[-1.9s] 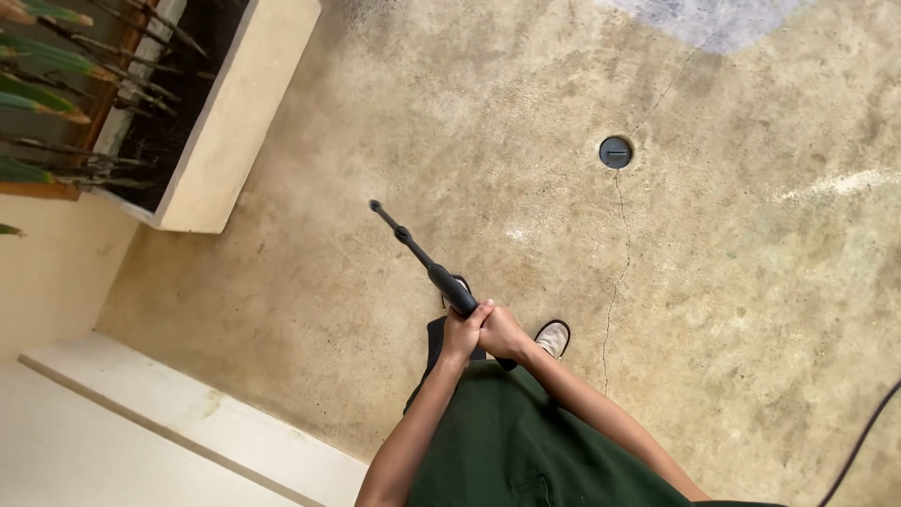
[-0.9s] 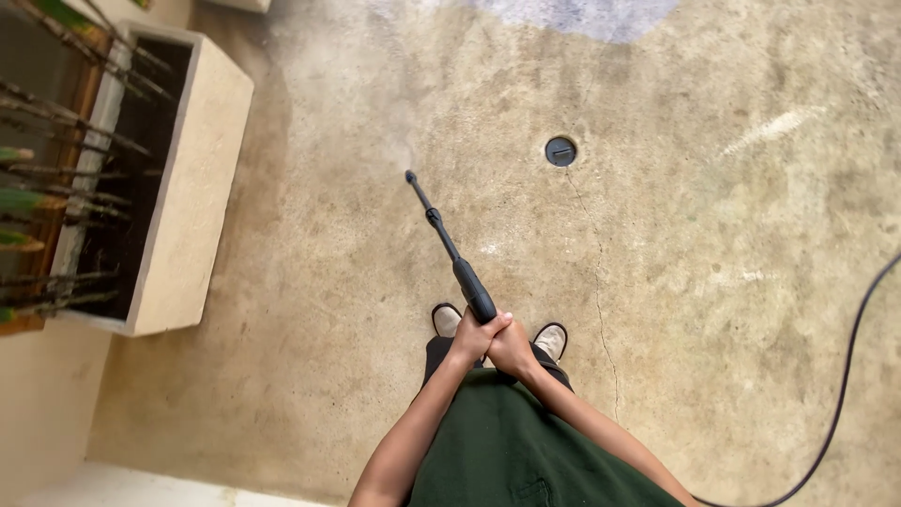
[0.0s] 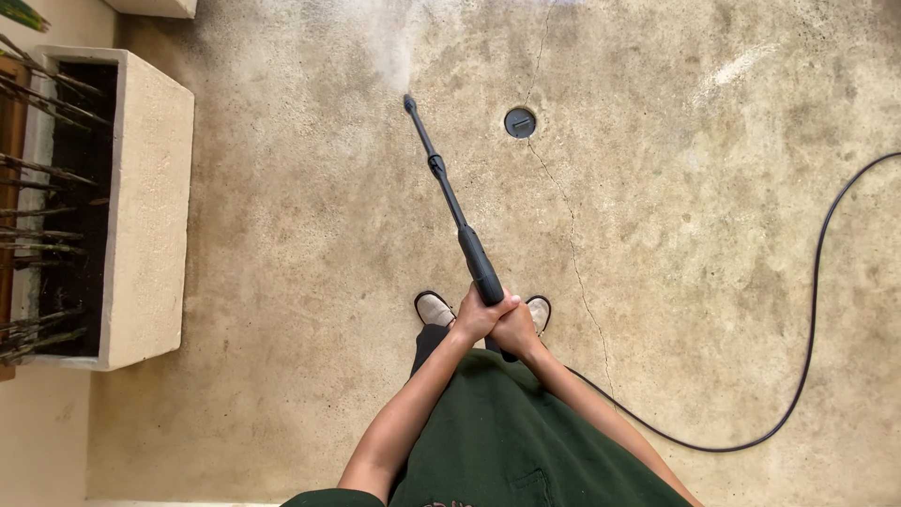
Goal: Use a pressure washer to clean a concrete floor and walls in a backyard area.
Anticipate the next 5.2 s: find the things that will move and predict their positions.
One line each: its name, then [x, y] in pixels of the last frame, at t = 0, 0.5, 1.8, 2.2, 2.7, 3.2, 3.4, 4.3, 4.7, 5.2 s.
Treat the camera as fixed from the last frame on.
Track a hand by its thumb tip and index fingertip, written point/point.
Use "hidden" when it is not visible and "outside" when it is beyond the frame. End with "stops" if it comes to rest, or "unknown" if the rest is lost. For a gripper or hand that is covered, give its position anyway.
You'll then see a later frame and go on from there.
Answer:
black pressure washer spray gun: [460, 221] [474, 271] [505, 429] [394, 441] [397, 429] [373, 429] [388, 425] [299, 461] [278, 474] [261, 483]
left hand: [515, 298]/[499, 289] [522, 332]/[514, 333] outside/[516, 501] outside/[436, 505] outside/[418, 489] outside/[406, 493] outside/[409, 490] outside outside outside
right hand: [480, 310]/[484, 292] [489, 348]/[491, 333] outside/[500, 497] outside/[414, 506] outside/[398, 500] outside/[388, 501] outside/[391, 498] outside outside outside

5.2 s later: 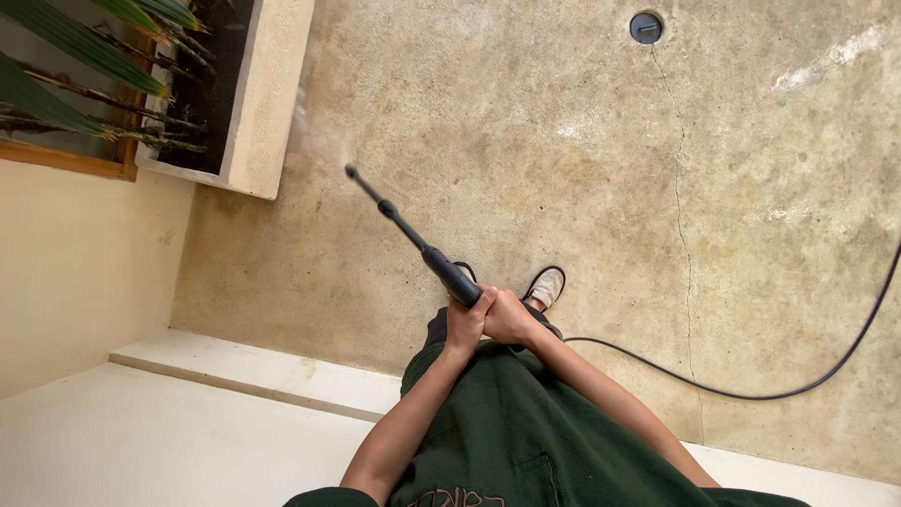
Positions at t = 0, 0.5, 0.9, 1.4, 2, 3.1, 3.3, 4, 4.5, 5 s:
black pressure washer spray gun: [422, 246] [418, 221] [386, 243] [363, 190] [334, 95] [328, 9] outside [385, 82] [459, 112] [571, 120]
left hand: [492, 291]/[484, 290] [480, 282]/[475, 277] [451, 278]/[451, 274] [409, 234]/[414, 226] [370, 136]/[377, 136] [359, 66]/[368, 71] [360, 68]/[364, 66] [389, 167]/[389, 161] [457, 202]/[453, 192] [560, 221]/[554, 205]
right hand: [470, 315]/[465, 293] [460, 306]/[456, 272] [434, 302]/[430, 272] [403, 254]/[399, 222] [371, 153]/[367, 131] [349, 78]/[357, 58] [343, 77]/[353, 49] [352, 155]/[366, 143] [425, 193]/[438, 185] [533, 207]/[541, 196]

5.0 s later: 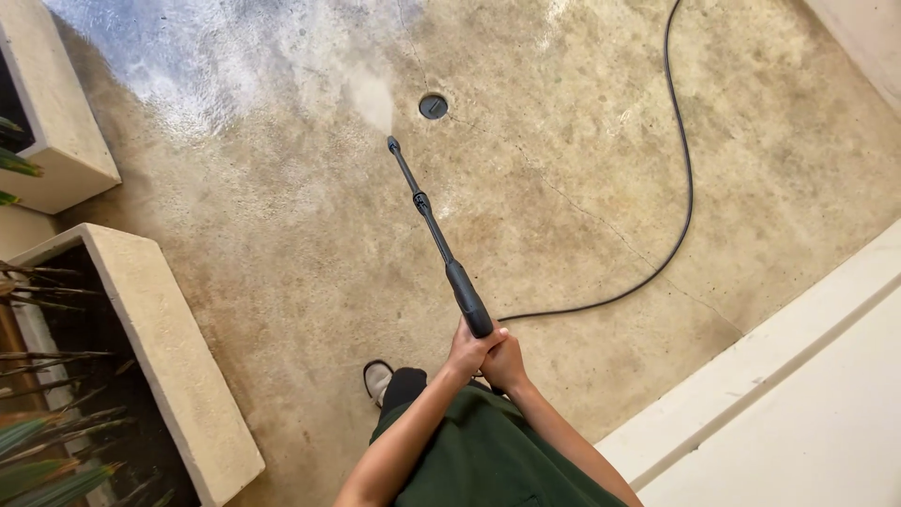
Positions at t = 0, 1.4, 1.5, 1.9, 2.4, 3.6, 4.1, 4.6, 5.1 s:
black pressure washer spray gun: [448, 256] [438, 14] outside outside outside outside outside outside outside
left hand: [504, 330]/[489, 320] [484, 52]/[477, 58] [480, 33]/[474, 39] outside outside outside outside outside outside
right hand: [478, 339]/[476, 323] [461, 62]/[462, 56] [459, 45]/[459, 38] outside outside outside outside outside outside

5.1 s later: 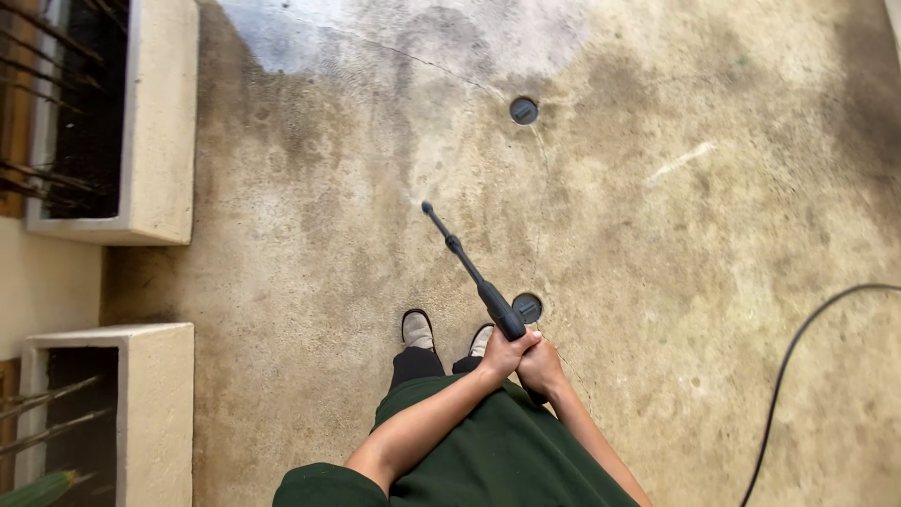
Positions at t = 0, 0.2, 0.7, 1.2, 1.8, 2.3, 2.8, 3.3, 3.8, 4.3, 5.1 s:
black pressure washer spray gun: [480, 282] [452, 285] [353, 292] [301, 231] [303, 155] [273, 176] [201, 206] [179, 208] [156, 220] [149, 242] [240, 247]
left hand: [539, 333]/[531, 333] [515, 322]/[512, 328] [418, 300]/[422, 303] [366, 262]/[368, 262] [356, 206]/[354, 208] [326, 219]/[321, 218] [251, 277]/[252, 274] [221, 281]/[222, 274] [197, 294]/[201, 286] [190, 302]/[200, 300] [257, 319]/[263, 317]
right hand: [509, 347]/[510, 334] [493, 343]/[494, 333] [408, 330]/[409, 320] [354, 288]/[351, 271] [332, 225]/[333, 201] [300, 241]/[301, 222] [209, 286]/[218, 260] [186, 298]/[204, 265] [166, 309]/[183, 273] [164, 320]/[173, 289] [223, 321]/[241, 296]

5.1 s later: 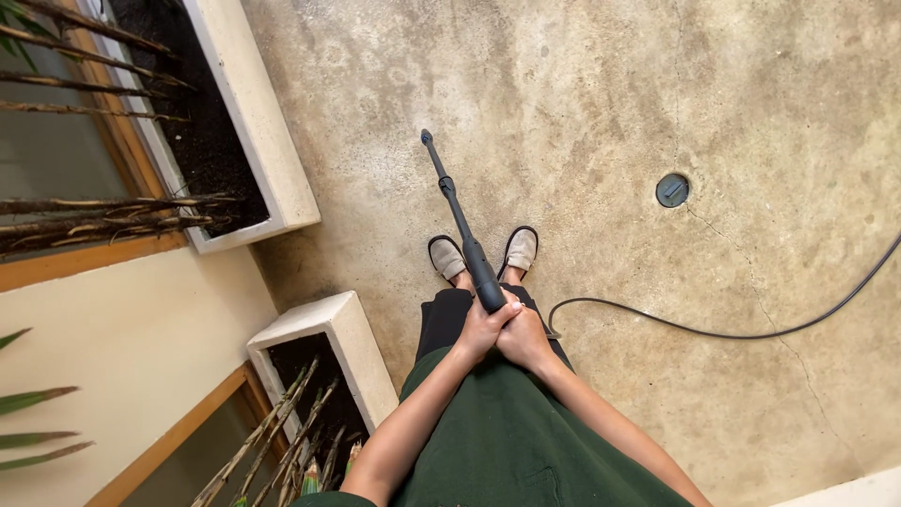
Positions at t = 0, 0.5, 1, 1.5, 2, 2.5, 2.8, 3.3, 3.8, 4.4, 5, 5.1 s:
black pressure washer spray gun: [467, 237] [551, 223] [673, 193] [846, 170] outside outside outside outside outside outside outside outside
left hand: [517, 305]/[513, 299] [589, 304]/[576, 282] [713, 269]/[692, 260] [873, 257]/[849, 238] outside outside outside outside outside outside outside outside
right hand: [493, 316]/[492, 286] [562, 312]/[568, 279] [694, 271]/[690, 258] [837, 249]/[831, 242] outside outside outside outside outside outside outside outside

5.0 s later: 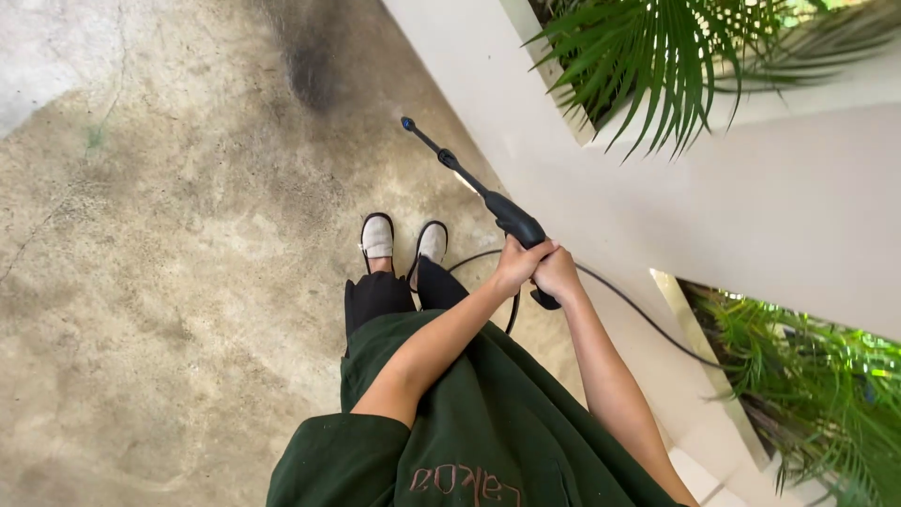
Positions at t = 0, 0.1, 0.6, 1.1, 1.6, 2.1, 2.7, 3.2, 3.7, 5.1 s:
black pressure washer spray gun: [489, 199] [490, 192] [499, 181] [497, 169] [510, 175] [513, 175] [512, 176] [518, 182] stops
left hand: [555, 240]/[542, 238] [560, 231]/[546, 231] [566, 215]/[552, 214] [572, 220]/[550, 214] [587, 222]/[562, 218] [586, 223]/[562, 219] [578, 227]/[557, 221] [579, 233]/[561, 228] [579, 234]/[561, 229] [589, 235]/[568, 230]
right hand: [526, 254]/[527, 253] [533, 248]/[533, 246] [539, 231]/[538, 226] [543, 232]/[543, 223] [555, 240]/[554, 230] [552, 236]/[553, 232] [544, 238]/[548, 233] [544, 240]/[550, 241] [545, 242]/[550, 240] [553, 242]/[559, 242]

